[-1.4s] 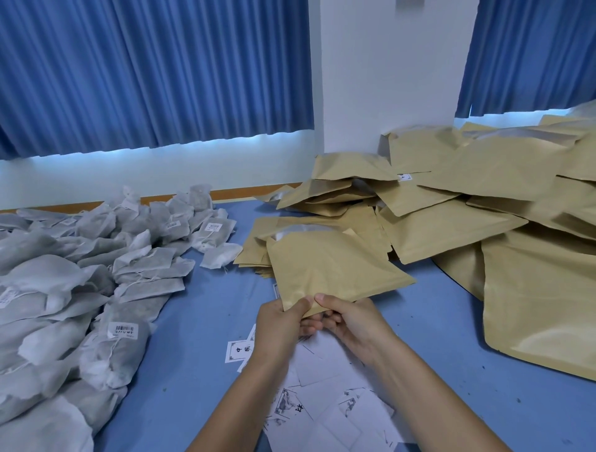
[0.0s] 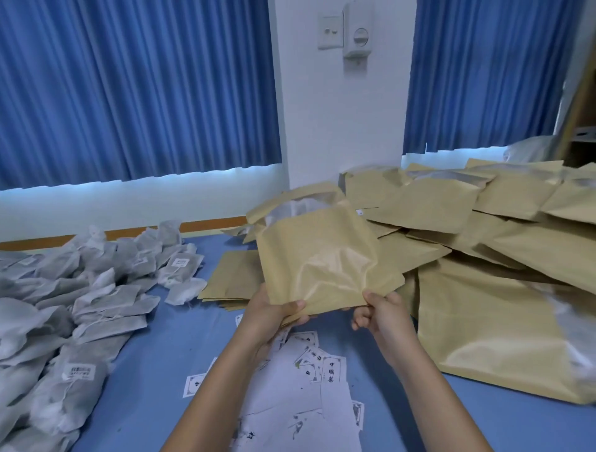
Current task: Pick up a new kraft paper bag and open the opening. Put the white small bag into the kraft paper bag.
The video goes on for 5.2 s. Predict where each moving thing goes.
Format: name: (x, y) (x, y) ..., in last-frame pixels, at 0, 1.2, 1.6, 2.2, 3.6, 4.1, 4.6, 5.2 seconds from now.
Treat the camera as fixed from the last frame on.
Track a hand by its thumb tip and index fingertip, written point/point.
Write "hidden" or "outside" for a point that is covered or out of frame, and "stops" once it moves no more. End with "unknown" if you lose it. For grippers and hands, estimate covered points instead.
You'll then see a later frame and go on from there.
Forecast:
kraft paper bag with window: (321, 253) (324, 203) stops
kraft paper bag with window: (235, 275) (283, 279) (238, 291) (233, 292) (255, 276) (265, 265) (250, 268) (263, 267)
bunch of white sachets: (114, 312) (114, 312) (114, 312) (114, 312) (114, 312) (114, 312) (124, 306) (173, 306)
left hand: (303, 301)/(294, 284) (237, 306)/(253, 299) (285, 314)/(290, 307) (270, 312)/(278, 306) (240, 320)/(267, 297) (230, 285)/(224, 264) (146, 317)/(124, 291) (188, 316)/(167, 307)
right hand: (364, 292)/(358, 290) (333, 279)/(318, 286) (283, 308)/(273, 309) (276, 311)/(268, 309) (288, 307)/(286, 321) (295, 297)/(296, 291) (278, 300)/(279, 290) (286, 295)/(287, 287)

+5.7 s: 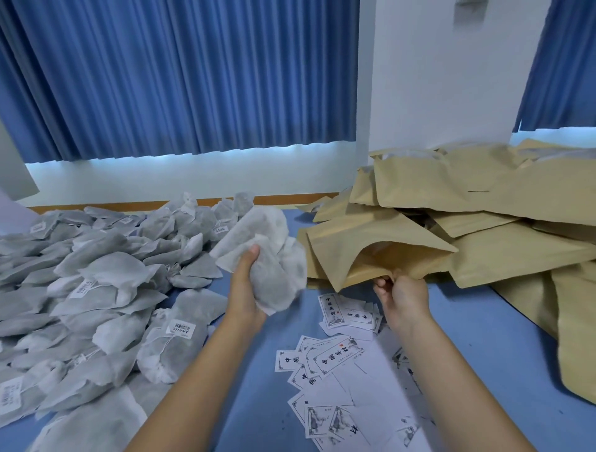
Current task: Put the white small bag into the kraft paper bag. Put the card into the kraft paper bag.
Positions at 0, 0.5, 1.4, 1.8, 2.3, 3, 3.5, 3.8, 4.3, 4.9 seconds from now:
kraft paper bag with window: (377, 245) (388, 236) (342, 249) (368, 261) (367, 262) (372, 259) (372, 252) (349, 249) (380, 258) (382, 258)
bunch of white sachets: (264, 259) (372, 288) (354, 265) (372, 259) (366, 264) (373, 257) hidden hidden hidden hidden
small white sachet: (200, 306) (200, 306) (200, 306) (200, 306) (231, 298) (284, 278) (392, 285) (363, 256) (389, 274) (390, 273)
printed white card: (333, 355) (333, 355) (333, 355) (333, 355) (333, 355) (333, 355) (333, 355) (333, 355) (352, 349) (341, 347)
left hand: (261, 245)/(274, 244) (366, 271)/(378, 284) (345, 245)/(349, 250) (308, 264)/(322, 275) (239, 303)/(219, 309) (285, 283)/(279, 275) (366, 291)/(373, 262) (348, 259)/(344, 242) (349, 337)/(330, 323) (342, 337)/(338, 338)
right hand: (391, 273)/(390, 267) (389, 283)/(382, 265) (355, 295)/(354, 264) (376, 297)/(372, 292) (378, 296)/(371, 296) (384, 291)/(378, 292) (381, 295)/(376, 295) (365, 294)/(356, 275) (394, 300)/(386, 292) (380, 292)/(382, 294)

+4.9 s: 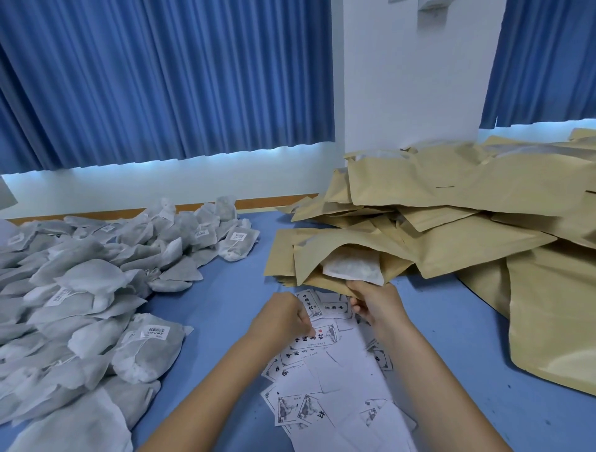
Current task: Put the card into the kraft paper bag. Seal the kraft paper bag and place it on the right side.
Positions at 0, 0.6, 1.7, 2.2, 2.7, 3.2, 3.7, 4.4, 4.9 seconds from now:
kraft paper bag with window: (349, 253) (340, 249) (327, 263) (305, 272) (309, 273) (312, 273) (310, 274) (338, 271) (330, 268)
printed white card: (312, 339) (368, 267) hidden hidden hidden hidden hidden hidden hidden
left hand: (314, 330)/(310, 331) (348, 265)/(351, 257) (352, 300)/(346, 335) (296, 290)/(299, 297) (300, 292)/(304, 297) (303, 292)/(306, 301) (305, 294)/(315, 310) (306, 299)/(311, 318) (303, 296)/(306, 313)
right hand: (348, 285)/(350, 288) (351, 293)/(344, 288) (349, 272)/(339, 276) (359, 279)/(358, 290) (348, 282)/(348, 289) (339, 283)/(342, 289) (320, 297)/(321, 297) (308, 297)/(311, 301) (329, 293)/(336, 289)

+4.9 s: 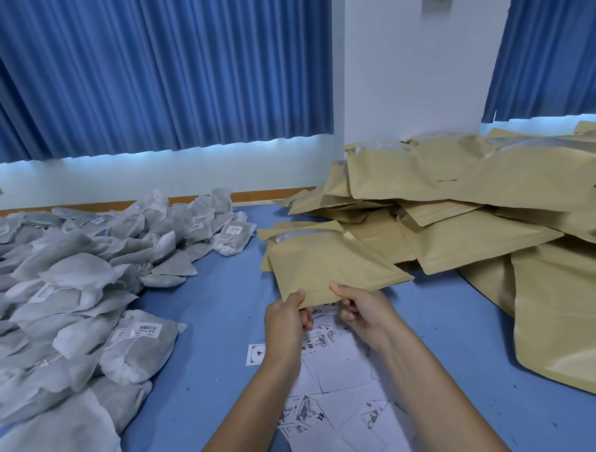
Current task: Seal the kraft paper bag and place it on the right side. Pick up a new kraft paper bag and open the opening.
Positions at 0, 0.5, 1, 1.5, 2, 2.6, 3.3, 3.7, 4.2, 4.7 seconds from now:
kraft paper bag with window: (330, 264) (326, 264) (318, 266) (308, 268) (312, 269) (347, 247) (487, 236) (565, 244) outside (538, 140)
left hand: (302, 293)/(305, 310) (296, 291)/(297, 310) (296, 289)/(297, 297) (304, 294)/(300, 292) (314, 299)/(320, 303) (295, 279)/(304, 265) (399, 282)/(381, 250) (435, 292)/(417, 255) (459, 288)/(448, 246) (436, 179)/(415, 183)
right hand: (328, 289)/(337, 286) (350, 279)/(358, 283) (346, 286)/(349, 285) (326, 290)/(331, 291) (312, 297)/(315, 302) (362, 260)/(358, 254) (484, 266)/(501, 264) (529, 278)/(551, 281) (564, 287)/(585, 291) (494, 180)/(484, 181)

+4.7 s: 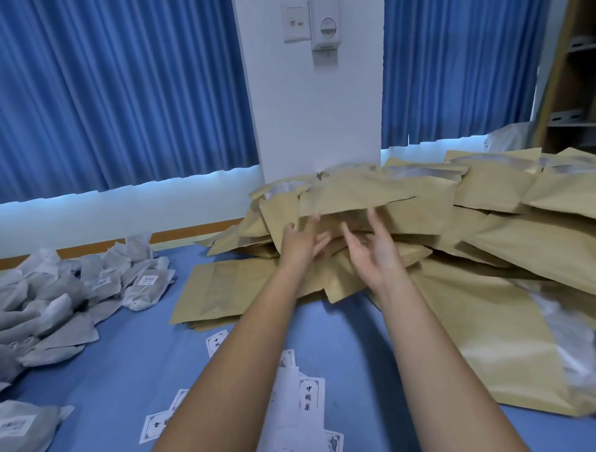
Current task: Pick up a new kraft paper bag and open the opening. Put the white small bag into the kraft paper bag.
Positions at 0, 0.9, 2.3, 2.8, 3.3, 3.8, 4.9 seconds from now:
kraft paper bag with window: (359, 191) (299, 336) stops
kraft paper bag with window: (237, 289) (181, 322) (162, 326) (182, 322) (194, 266) (183, 262) (223, 267)
bunch of white sachets with barcode: (145, 284) (145, 284) (145, 284) (145, 284) (145, 284) (142, 285) (103, 304)
left hand: (318, 217)/(307, 220) (232, 359)/(240, 348) (211, 351)/(206, 358) (191, 362)/(220, 321) (150, 277)/(151, 262) (154, 292)/(140, 259) (97, 294)/(110, 288)
right hand: (364, 215)/(358, 215) (233, 344)/(221, 340) (233, 343)/(221, 356) (248, 348)/(234, 342) (239, 286)/(229, 275) (228, 276)/(222, 274) (257, 281)/(250, 281)

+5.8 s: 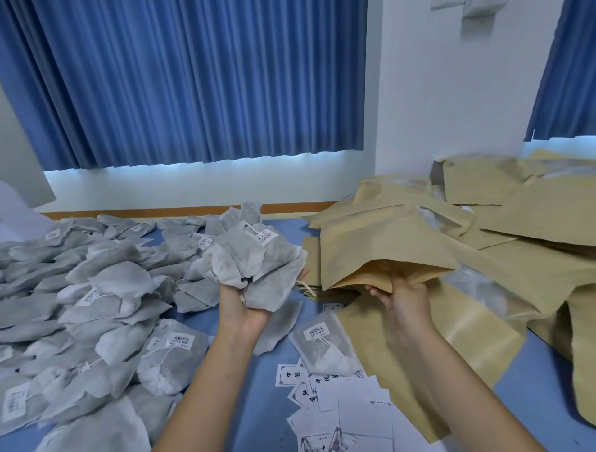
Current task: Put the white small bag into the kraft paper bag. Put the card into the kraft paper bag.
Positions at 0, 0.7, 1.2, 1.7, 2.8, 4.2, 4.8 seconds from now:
kraft paper bag with window: (384, 247) (388, 245) (379, 232) (370, 219) (373, 254) (363, 267) (372, 277)
bunch of white sachets with barcode: (256, 261) (301, 279) (361, 309) (347, 274) hidden hidden (366, 282)
left hand: (248, 250)/(273, 242) (289, 272)/(304, 284) (378, 314)/(371, 303) (359, 276)/(356, 277) (396, 290)/(390, 282) (363, 270)/(358, 260) (362, 394)/(353, 364)

